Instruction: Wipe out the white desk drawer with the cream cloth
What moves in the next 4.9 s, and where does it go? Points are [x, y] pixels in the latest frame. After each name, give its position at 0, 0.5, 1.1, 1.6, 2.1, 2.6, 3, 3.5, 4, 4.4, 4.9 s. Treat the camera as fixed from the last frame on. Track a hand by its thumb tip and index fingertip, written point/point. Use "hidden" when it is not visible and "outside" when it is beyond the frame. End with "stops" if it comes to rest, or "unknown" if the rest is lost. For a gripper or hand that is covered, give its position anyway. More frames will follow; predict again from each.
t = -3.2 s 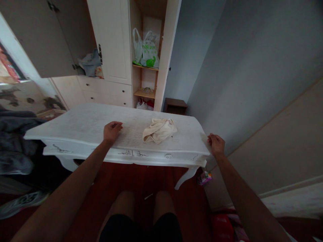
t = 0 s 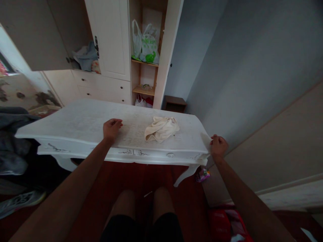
white desk drawer: [171, 156] [171, 156] [171, 157] [170, 157] [171, 163] [171, 172] [173, 175] [172, 183] [170, 185] [172, 184] [171, 187]
right hand: [215, 133]/[211, 138] [174, 163]/[172, 170] [172, 152]/[166, 158] [171, 153]/[168, 158] [173, 168]/[168, 174] [174, 186]/[167, 195] [177, 197]/[168, 208] [178, 217]/[169, 227] [179, 218]/[167, 230] [176, 218]/[167, 232] outside/[183, 235]

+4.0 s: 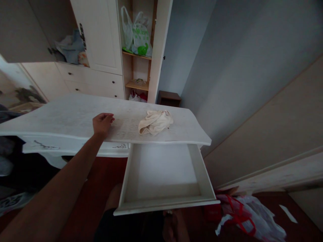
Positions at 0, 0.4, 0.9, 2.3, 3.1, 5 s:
cream cloth with red lettering: [155, 122] [155, 122] [155, 122] [159, 135] [171, 155] [146, 162]
left hand: [112, 116]/[113, 115] [112, 116]/[113, 116] [113, 117]/[114, 116] [111, 117]/[113, 116] [113, 118]/[114, 118] [117, 122]/[119, 123]
right hand: [173, 204]/[163, 216] [171, 204]/[163, 217] [186, 232]/[176, 217] [163, 144]/[159, 130] [171, 162]/[172, 148] [137, 150]/[137, 147]

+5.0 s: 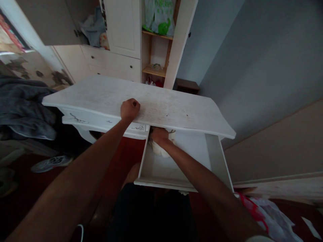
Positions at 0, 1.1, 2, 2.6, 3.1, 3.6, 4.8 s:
cream cloth with red lettering: [161, 145] [160, 167] [195, 166] [198, 152] [199, 157] [200, 161] [201, 172]
right hand: [153, 133]/[153, 131] [162, 176]/[156, 147] [192, 159]/[190, 152] [201, 138]/[201, 139] [197, 143]/[196, 139] [197, 144]/[197, 142] [204, 158]/[203, 158]

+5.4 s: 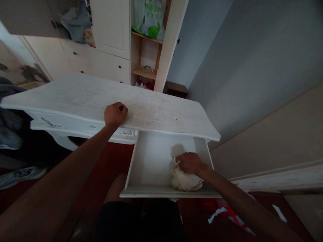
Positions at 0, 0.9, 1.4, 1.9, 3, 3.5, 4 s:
cream cloth with red lettering: [186, 177] [153, 172] [196, 170] hidden [185, 162] [171, 141] [147, 139]
left hand: [124, 108]/[126, 109] [124, 108]/[126, 109] [124, 107]/[125, 108] [124, 107]/[126, 108] [124, 107]/[125, 109] [119, 118]/[120, 116] [121, 207]/[118, 209]
right hand: [181, 164]/[177, 163] [147, 181]/[146, 188] [193, 180]/[190, 186] unknown

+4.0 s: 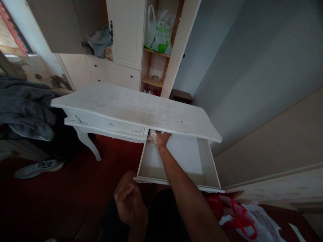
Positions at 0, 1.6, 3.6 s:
cream cloth with red lettering: [154, 138] [149, 152] hidden
right hand: [157, 129]/[163, 125] [148, 139]/[151, 130] unknown

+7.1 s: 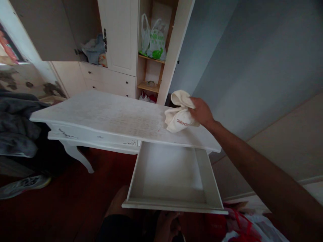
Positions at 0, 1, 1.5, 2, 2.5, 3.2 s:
cream cloth with red lettering: [181, 114] [180, 129] stops
white desk drawer: [173, 177] [173, 177] [173, 177] [177, 175] [177, 176] [180, 170]
left hand: [177, 209]/[177, 211] [171, 214]/[182, 216] [171, 211]/[184, 215] [173, 209]/[185, 217] [180, 211]/[181, 221] [183, 191]/[183, 206]
right hand: [186, 109]/[183, 101] [199, 132]/[198, 135] stops

